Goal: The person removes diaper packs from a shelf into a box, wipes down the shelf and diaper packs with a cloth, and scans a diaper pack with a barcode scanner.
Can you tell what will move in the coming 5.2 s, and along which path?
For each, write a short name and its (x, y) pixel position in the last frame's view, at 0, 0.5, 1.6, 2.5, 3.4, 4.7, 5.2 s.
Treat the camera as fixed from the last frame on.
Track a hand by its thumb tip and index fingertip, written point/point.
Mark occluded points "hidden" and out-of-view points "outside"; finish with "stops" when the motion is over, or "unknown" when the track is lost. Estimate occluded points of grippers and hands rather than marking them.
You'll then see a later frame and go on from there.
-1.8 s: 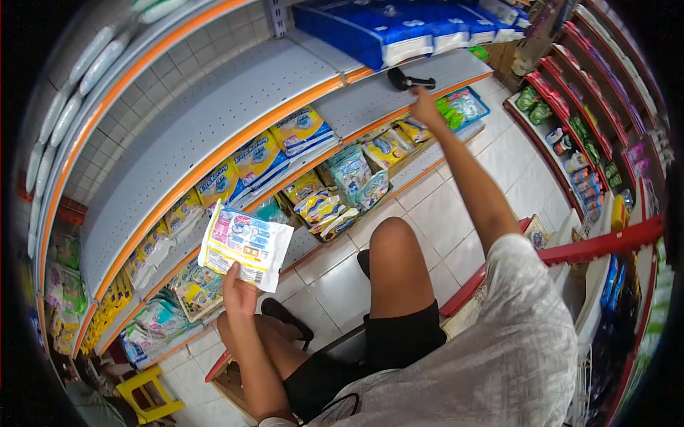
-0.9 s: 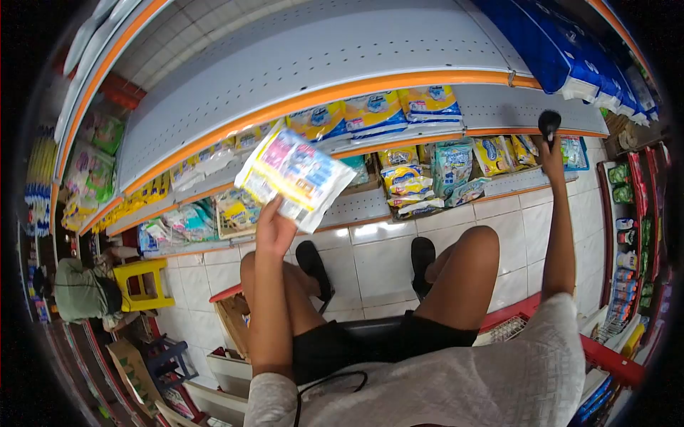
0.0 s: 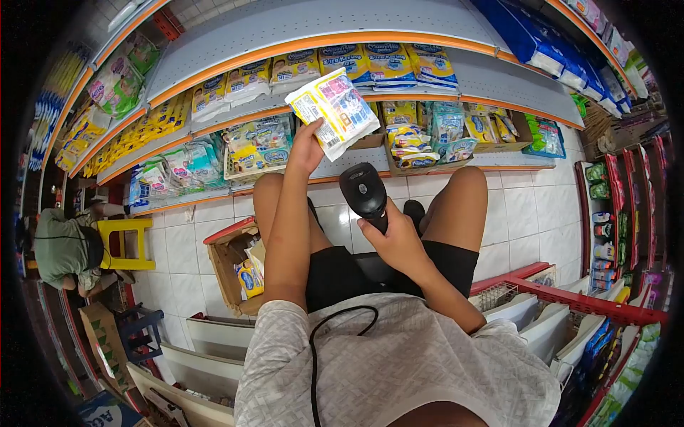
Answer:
black barcode scanner: (366, 195) (367, 194) (367, 191) (367, 188) (368, 187) (369, 184) (372, 183)
right hand: (362, 222)/(374, 210) (363, 219)/(375, 208) (364, 217)/(377, 207) (365, 214)/(377, 203) (367, 214)/(378, 201) (366, 210)/(376, 199) (361, 209)/(367, 196)

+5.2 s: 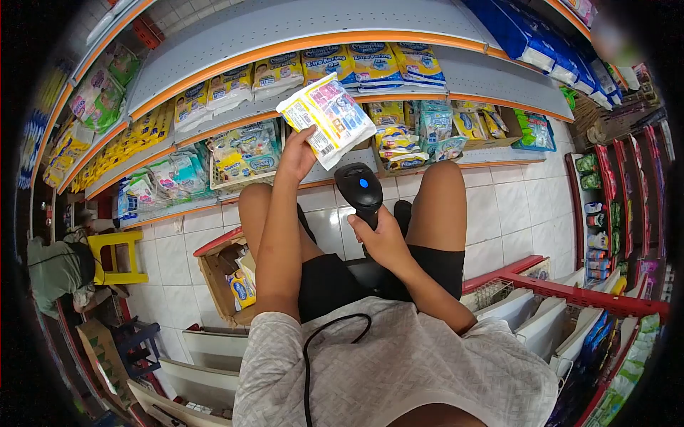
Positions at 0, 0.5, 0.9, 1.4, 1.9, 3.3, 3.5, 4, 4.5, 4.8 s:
yellow and white diaper pack: (327, 120) (334, 124) (324, 116) (300, 102) stops
black barcode scanner: (361, 192) (355, 196) (356, 196) (355, 182) (364, 162) (464, 91) (470, 78) (437, 67) (366, 60) (364, 63)
left hand: (313, 126)/(316, 117) (316, 126)/(318, 120) (310, 124)/(310, 116) (301, 122)/(299, 114) stops
right hand: (351, 219)/(357, 204) (349, 222)/(356, 205) (350, 221)/(357, 204) (371, 212)/(374, 185) (395, 186)/(393, 157) (456, 113)/(470, 100) (465, 94)/(477, 89) (439, 86)/(448, 75) (370, 70)/(374, 52) (369, 75)/(371, 53)

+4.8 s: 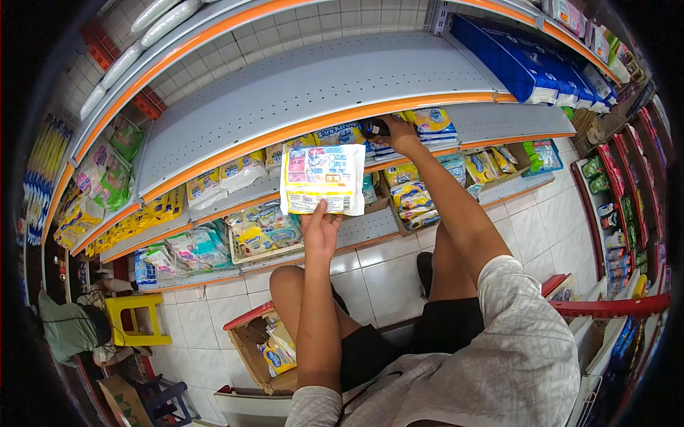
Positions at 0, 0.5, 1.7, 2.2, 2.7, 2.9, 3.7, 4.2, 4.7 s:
yellow and white diaper pack: (323, 179) (327, 179) (424, 175) (455, 195) (425, 178) (439, 144) (436, 59) (430, 55) (437, 59)
black barcode scanner: (376, 128) (465, 119) (468, 126) stops
left hand: (322, 203)/(317, 194) (326, 203)/(322, 193) (447, 204)/(421, 186) (432, 169)/(431, 168) (398, 136)/(392, 135) (409, 95)/(403, 98) (415, 53)/(396, 49) (415, 54)/(405, 52) (340, 178)/(341, 171)
right hand: (382, 139)/(381, 115) (458, 132)/(468, 124) (442, 221)/(456, 191) (500, 213)/(491, 192) (463, 220)/(458, 212) (480, 183)/(475, 176) (480, 60)/(477, 60) (448, 53)/(450, 53) (482, 104)/(480, 92)

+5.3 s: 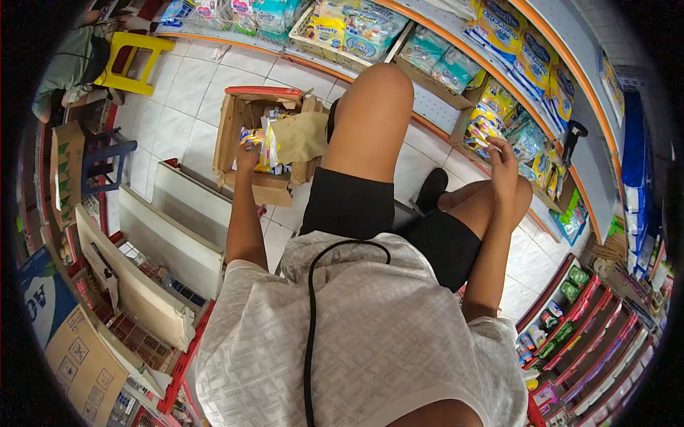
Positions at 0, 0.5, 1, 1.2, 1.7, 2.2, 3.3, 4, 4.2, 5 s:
yellow and white diaper pack: (258, 143) (255, 148) (245, 152) (239, 154) (254, 95) (512, 109) (497, 89) (506, 90) (495, 89) (502, 111)
beige cloth: (299, 137) (299, 137) (299, 137) (300, 138) (319, 113) (507, 153) (476, 96) (525, 137) (551, 149) (464, 178)
left hand: (259, 144)/(254, 144) (274, 155)/(269, 155) (216, 161)/(220, 155) (202, 162)/(205, 154) (203, 98)/(210, 87) (469, 38)/(485, 52) (472, 48)/(481, 66) (480, 66)/(481, 57) (472, 73)/(473, 60) (477, 82)/(483, 80)
right hand: (490, 147)/(489, 139) (471, 140)/(469, 132) (271, 120)/(270, 111) (293, 131)/(289, 120) (312, 87)/(315, 73) (526, 148)/(546, 120) (478, 135)/(469, 103) (528, 159)/(549, 146) (563, 168)/(584, 166) (476, 204)/(478, 174)

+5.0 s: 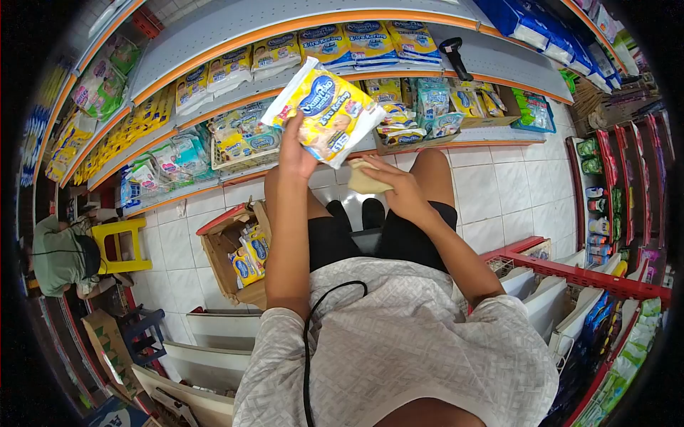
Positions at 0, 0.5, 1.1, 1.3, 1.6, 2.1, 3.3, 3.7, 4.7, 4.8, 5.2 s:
yellow and white diaper pack: (323, 113) (338, 125) (344, 150) (343, 148) (332, 156) (327, 129) (319, 128) (326, 142) (329, 136) (331, 141) (337, 144)
beige cloth: (367, 176) (317, 145) (373, 105) (330, 141) (388, 123) (351, 159) (337, 121) (387, 93) (352, 143) (364, 136) (391, 150)
left hand: (303, 111)/(313, 102) (314, 140)/(320, 125) (334, 157)/(333, 137) (332, 158)/(333, 140) (320, 164)/(322, 148) (314, 126)/(319, 118) (317, 141)/(312, 125) (319, 149)/(318, 136) (326, 146)/(325, 135) (329, 148)/(327, 135) (319, 146)/(320, 136)
right hand: (391, 185)/(363, 165) (351, 151)/(320, 145) (383, 124)/(364, 100) (360, 159)/(326, 153) (403, 135)/(390, 116) (370, 182)/(339, 163) (361, 148)/(331, 134) (394, 113)/(366, 94) (371, 170)/(339, 165) (385, 163)/(357, 154) (398, 143)/(390, 133)

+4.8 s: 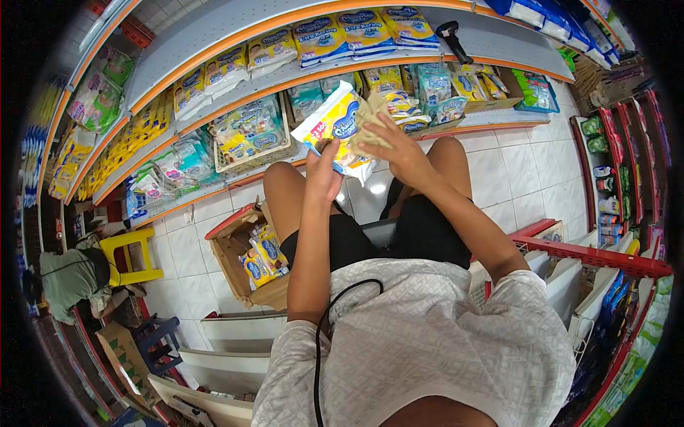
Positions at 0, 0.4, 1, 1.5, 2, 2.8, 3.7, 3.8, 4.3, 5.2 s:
yellow and white diaper pack: (336, 132) (342, 135) (339, 135) (350, 137) (312, 141) (311, 142) (335, 152) (336, 152) (307, 141) (297, 135)
beige cloth: (370, 124) (398, 138) (358, 164) (338, 139) (379, 191) (382, 157) (364, 88) (353, 99) (361, 194) (356, 183)
left hand: (335, 139)/(331, 126) (324, 138)/(324, 128) (329, 135)/(338, 129) (323, 138)/(340, 131) (276, 142)/(295, 129) (294, 147)/(298, 135) (322, 151)/(320, 137) (324, 149)/(323, 136) (292, 144)/(292, 133) (287, 153)/(295, 129)
right hand: (393, 150)/(363, 143) (405, 130)/(395, 120) (370, 191)/(355, 169) (355, 161)/(331, 139) (394, 185)/(381, 167) (400, 167)/(376, 151) (389, 104)/(361, 84) (376, 118)/(346, 97) (377, 196)/(355, 182) (354, 182)/(347, 165)

